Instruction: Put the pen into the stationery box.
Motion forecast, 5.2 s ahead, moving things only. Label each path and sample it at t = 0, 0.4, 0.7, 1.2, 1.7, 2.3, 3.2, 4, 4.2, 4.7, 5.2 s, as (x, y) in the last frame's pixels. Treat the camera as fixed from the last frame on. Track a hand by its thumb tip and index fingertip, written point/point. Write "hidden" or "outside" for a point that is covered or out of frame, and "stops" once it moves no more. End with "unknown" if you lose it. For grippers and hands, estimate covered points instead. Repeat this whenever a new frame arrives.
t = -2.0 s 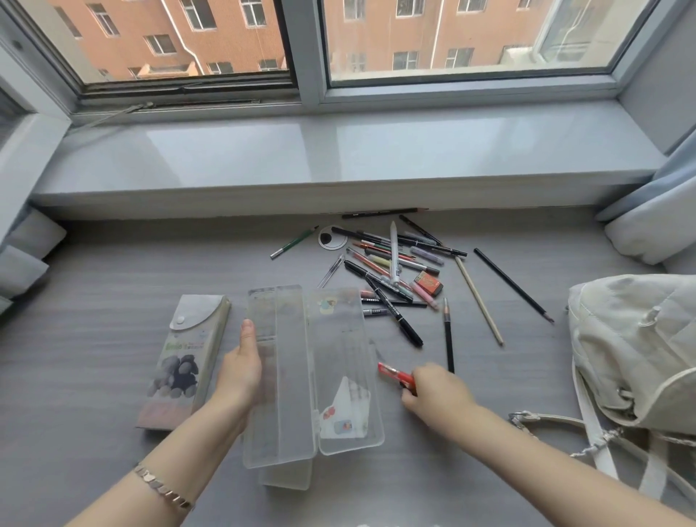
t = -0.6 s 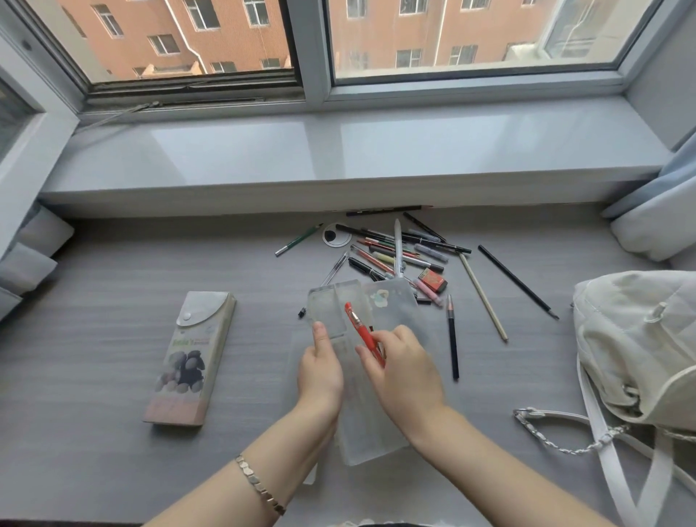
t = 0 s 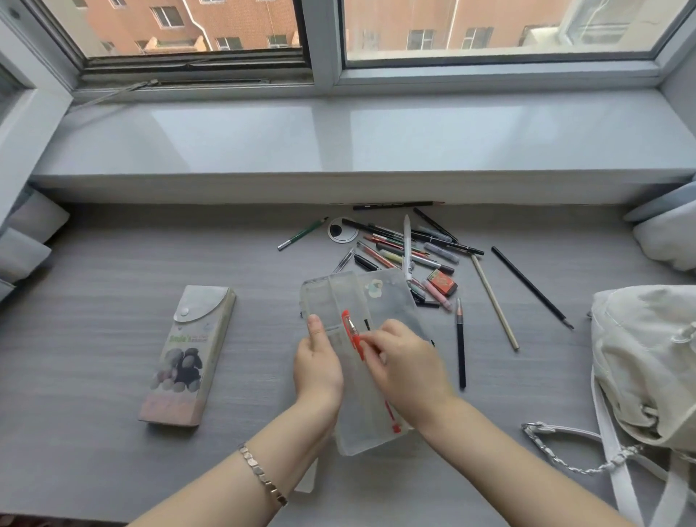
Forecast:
clear plastic stationery box: (364, 359) (356, 337) (344, 337) (345, 353) (383, 397) (391, 415) (400, 403) (392, 355) (389, 355) (389, 379) (406, 389)
red gel pen: (365, 359) (352, 345) (338, 346) (338, 364) (381, 407) (393, 429) (403, 417) (386, 363) (381, 365) (383, 387) (400, 399)
pink and green mini highlighters: (431, 292) (431, 292) (419, 290) hidden hidden hidden hidden (371, 294) (364, 296) (364, 306) (367, 302)
orange eraser: (443, 283) (443, 283) (443, 283) (443, 283) (443, 283) (443, 283) (443, 283) (439, 271) (442, 277) (374, 332) (361, 346)
left hand: (309, 311)/(332, 325) (291, 291)/(314, 316) (279, 293)/(304, 314) (278, 305)/(302, 328) (332, 318)/(345, 330) (357, 321)/(372, 355) (367, 315)/(380, 336) (350, 286)/(356, 311) (344, 288)/(351, 314) (340, 303)/(349, 316) (345, 314)/(372, 325)
right hand: (358, 346)/(360, 343) (432, 280)/(431, 282) (427, 283)/(427, 275) (401, 283)/(402, 269) (350, 308)/(352, 278) (373, 293)/(365, 287) (384, 325)/(373, 300) (441, 264)/(440, 261) (442, 284)/(447, 277) (390, 331)/(374, 328) (363, 371)/(359, 354)

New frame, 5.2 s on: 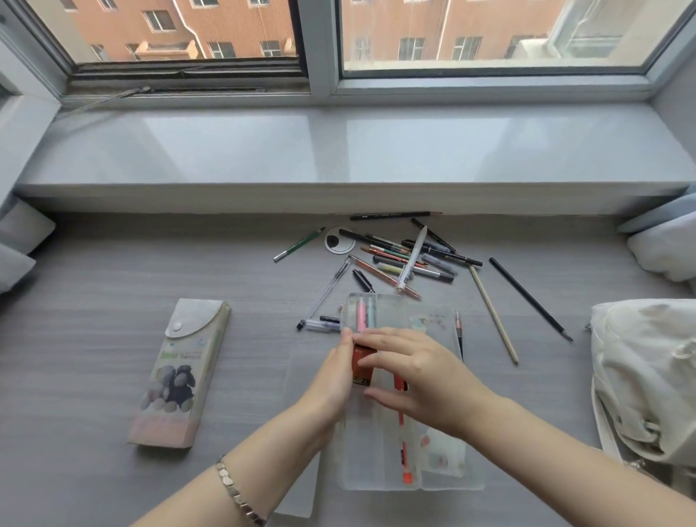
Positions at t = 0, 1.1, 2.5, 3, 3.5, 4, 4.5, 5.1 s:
clear plastic stationery box: (408, 407) (377, 361) (360, 317) (372, 321) (379, 339) (390, 367) (398, 408) (398, 447)
red gel pen: (402, 418) (372, 372) (364, 317) (361, 302) (378, 346) (384, 377) (394, 416) (396, 453)
pink and green mini highlighters: (365, 314) (348, 296) (310, 279) (317, 282) (336, 279) (360, 299) (379, 328) (383, 344)
orange eraser: (362, 365) (345, 338) (332, 321) (335, 320) (344, 321) (356, 343) (370, 374) (373, 405)
yellow and purple mini highlighters: (413, 266) (413, 266) (362, 354) (359, 370) (356, 384) (351, 406) (353, 444) (352, 488)
gray-blue mini highlighter: hidden hidden hidden hidden hidden hidden (404, 284) (369, 346)
left hand: (345, 330)/(372, 340) (325, 299)/(343, 321) (301, 290)/(322, 305) (308, 288)/(339, 309) (322, 279)/(346, 304) (339, 301)/(355, 321) (355, 327)/(370, 349) (361, 355)/(370, 365)
right hand: (365, 392)/(360, 373) (395, 278)/(384, 268) (358, 363)/(359, 352) (341, 354)/(332, 346) (392, 262)/(383, 261) (434, 245)/(444, 244) (395, 286)/(399, 259) (370, 351)/(372, 315)

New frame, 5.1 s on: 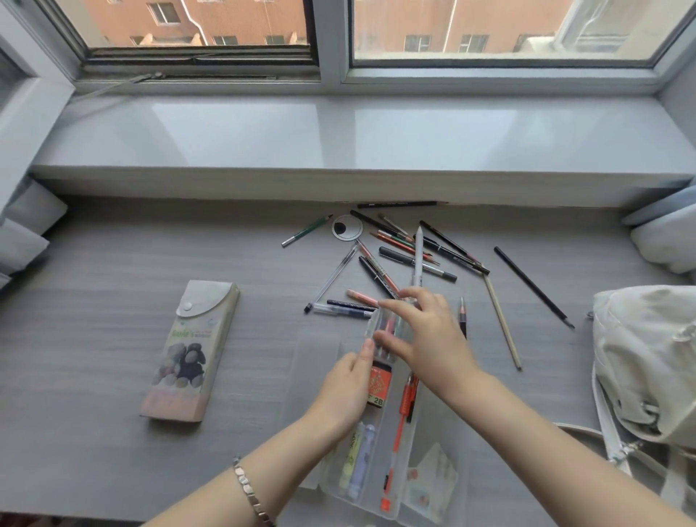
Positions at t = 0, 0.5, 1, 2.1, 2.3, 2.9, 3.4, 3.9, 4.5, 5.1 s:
clear plastic stationery box: (402, 424) (343, 389) (355, 391) (340, 349) (329, 354) (330, 361) (329, 355) (362, 364) (381, 391) (360, 355)
red gel pen: (400, 429) (336, 397) (350, 399) (336, 335) (324, 360) (322, 370) (329, 361) (352, 336) (375, 369) (354, 323)
pink and green mini highlighters: (389, 326) (319, 314) (325, 301) (294, 295) (277, 297) (280, 301) (272, 303) (308, 297) (334, 311) (311, 296)
orange eraser: (378, 384) (310, 359) (323, 358) (303, 337) (286, 339) (286, 347) (289, 345) (320, 347) (338, 363) (325, 346)
yellow and purple mini highlighters: (358, 460) (294, 432) (312, 429) (315, 405) (296, 407) (290, 416) (309, 411) (333, 420) (341, 443) (341, 422)
gray-blue mini highlighter: (375, 326) (307, 310) (316, 299) (282, 297) (265, 299) (266, 303) (260, 307) (295, 299) (320, 312) (297, 299)
salmon mini highlighter: (362, 298) (342, 311) (315, 330) (315, 405) (297, 407) (290, 416) (310, 411) (332, 420) (341, 442) (341, 421)
black marker: (377, 278) (377, 278) (377, 278) (377, 278) (377, 278) (377, 279) (349, 308) (359, 391) (379, 425) (366, 395)
black marker: hidden hidden hidden (403, 343) (403, 343) (386, 329) (372, 318) (371, 329) (365, 384) (352, 372)
left hand: (368, 335)/(375, 347) (292, 315)/(319, 339) (302, 309)/(328, 316) (273, 302)/(307, 319) (257, 305)/(284, 323) (255, 313)/(287, 327) (253, 317)/(285, 328) (284, 314)/(302, 317) (311, 321)/(336, 330) (290, 312)/(322, 325)
right hand: (377, 330)/(379, 297) (351, 290)/(351, 283) (318, 310)/(319, 296) (323, 372)/(314, 361) (405, 311)/(402, 302) (403, 291)/(396, 278) (358, 329)/(345, 305) (375, 288)/(360, 259) (361, 321)/(344, 299) (367, 378)/(357, 345)

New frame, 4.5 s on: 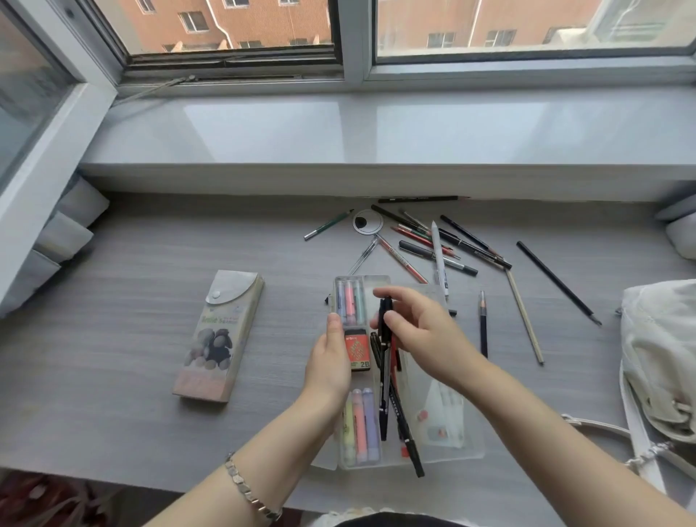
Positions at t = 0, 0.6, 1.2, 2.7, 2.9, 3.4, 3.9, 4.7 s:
clear plastic stationery box: (400, 378) (380, 342) (382, 346) (380, 346) (388, 346) (391, 378) (391, 352) (333, 317)
red gel pen: (395, 356) (375, 311) (372, 298) hidden hidden hidden (338, 340) hidden
pink and green mini highlighters: (355, 300) (333, 285) (335, 282) hidden hidden hidden hidden hidden
orange eraser: (358, 350) (345, 333) (345, 331) hidden hidden hidden (367, 340) (307, 309)
yellow and purple mini highlighters: (360, 425) (361, 405) (358, 408) hidden hidden hidden hidden hidden
gray-blue mini highlighter: (341, 300) (320, 287) (322, 283) hidden hidden hidden hidden hidden
salmon mini highlighter: (360, 425) (361, 405) (357, 408) hidden hidden hidden hidden hidden
black marker: (398, 411) (387, 383) (385, 380) hidden hidden hidden hidden hidden
black marker: (385, 364) (372, 355) (384, 345) hidden hidden hidden hidden hidden
left hand: (333, 307)/(356, 319) (313, 298)/(343, 314) (312, 295)/(342, 305) (361, 317)/(374, 322) (365, 318)/(378, 321) (392, 326)/(375, 337) (319, 299)/(354, 324) (255, 285)/(264, 305)
right hand: (381, 308)/(366, 287) (387, 361)/(377, 331) (394, 382)/(376, 315) (384, 367)/(401, 319) (391, 372)/(399, 346) (390, 361)/(407, 376) (455, 315)/(434, 317) (420, 347)/(408, 325)

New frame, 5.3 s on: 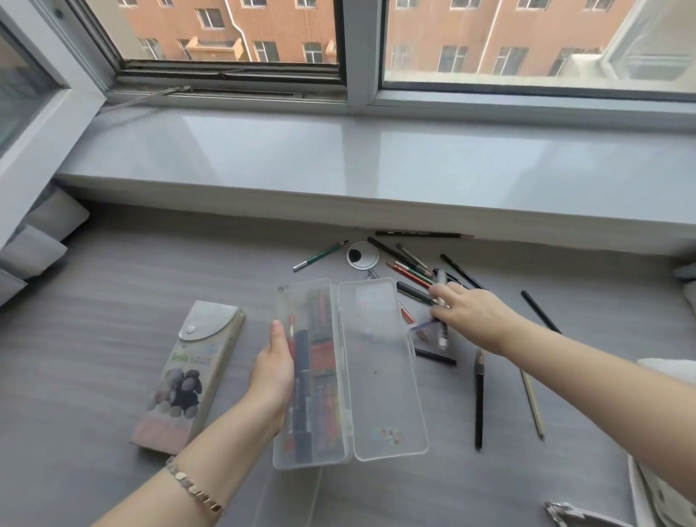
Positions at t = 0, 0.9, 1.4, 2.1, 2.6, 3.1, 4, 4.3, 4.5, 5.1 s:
clear plastic stationery box: (346, 372) (381, 383) (407, 388) (383, 379) (376, 377) (386, 383) (409, 445) (394, 439) (361, 417) (328, 407)
white pen: (443, 310) (379, 340) (404, 428) (379, 387) (372, 385) (381, 390) (403, 493) (386, 474) (354, 421) (323, 409)
blue pen with translucent cap: (424, 324) (375, 344) (382, 410) (368, 392) (360, 390) (369, 396) (393, 493) (373, 474) (339, 437) (307, 421)
gray pen: (415, 293) (415, 293) (415, 293) (417, 291) (433, 282) (452, 271) (382, 468) (364, 447) (331, 425) (302, 417)
black marker: (475, 296) (475, 296) (475, 296) (475, 296) (473, 295) (462, 265) (369, 444) (353, 441) (319, 423) (287, 414)
clear pen with black tip: (346, 323) (346, 323) (346, 323) (346, 323) (346, 323) (346, 323) (346, 323) (346, 323) (346, 323) (324, 326)
clear pen with red ink: (409, 318) (409, 318) (409, 318) (409, 318) (409, 318) (409, 318) (409, 318) (409, 318) (409, 318) (294, 298)
left hand: (272, 320)/(283, 339) (328, 329)/(332, 328) (347, 318)/(357, 310) (330, 313)/(337, 319) (320, 312)/(331, 320) (326, 318)/(334, 322) (355, 361)/(370, 372) (341, 351)/(362, 363) (312, 337)/(332, 361) (271, 332)/(294, 351)
right hand: (476, 332)/(456, 320) (382, 365)/(375, 321) (381, 342)/(387, 332) (427, 304)/(425, 300) (443, 293)/(441, 285) (455, 290)/(451, 270) (370, 392)/(375, 372) (368, 368)/(365, 364) (394, 285)/(396, 274) (352, 298)/(350, 295)

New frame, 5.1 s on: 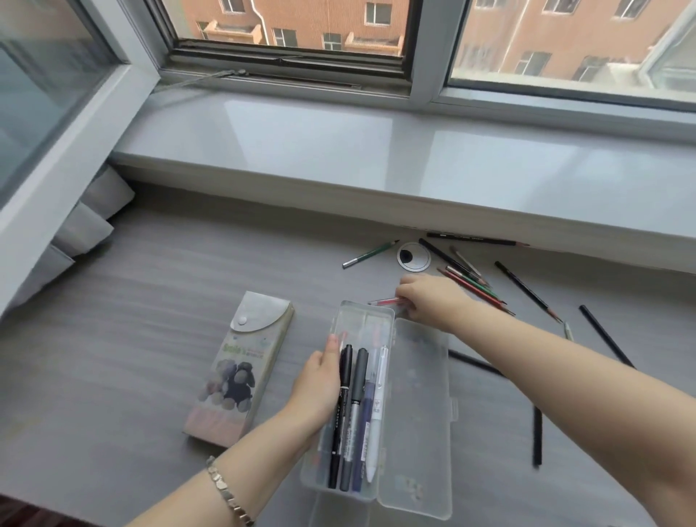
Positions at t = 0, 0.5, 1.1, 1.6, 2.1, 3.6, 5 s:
clear plastic stationery box: (383, 411) (386, 443) (426, 464) (470, 471) (471, 466) (439, 420) (417, 413)
white pen: (377, 413) (380, 445) (416, 495) (463, 474) (466, 504) (425, 431) hidden
blue pen with translucent cap: (364, 424) (365, 460) (403, 506) (452, 487) (455, 508) (413, 444) hidden
gray pen: (353, 418) (357, 450) (393, 474) (438, 483) (436, 484) (394, 451) hidden
black marker: (340, 415) (344, 447) (383, 462) (423, 473) (428, 476) (383, 473) hidden
clear pen with black tip: (423, 332) (402, 333) outside outside outside outside hidden
clear pen with red ink: (389, 302) (400, 314) (429, 471) (586, 451) (523, 494) (428, 476) hidden
left hand: (329, 330)/(343, 350) (335, 355)/(351, 374) (372, 376)/(388, 381) (415, 385)/(428, 388) (415, 380)/(424, 376) (384, 354)/(406, 387) (409, 385)/(390, 358)
right hand: (406, 301)/(402, 297) (416, 313)/(410, 306) (439, 437)/(419, 440) (511, 381)/(493, 366) (466, 419)/(461, 397) (499, 416)/(488, 412) (431, 433)/(455, 390)

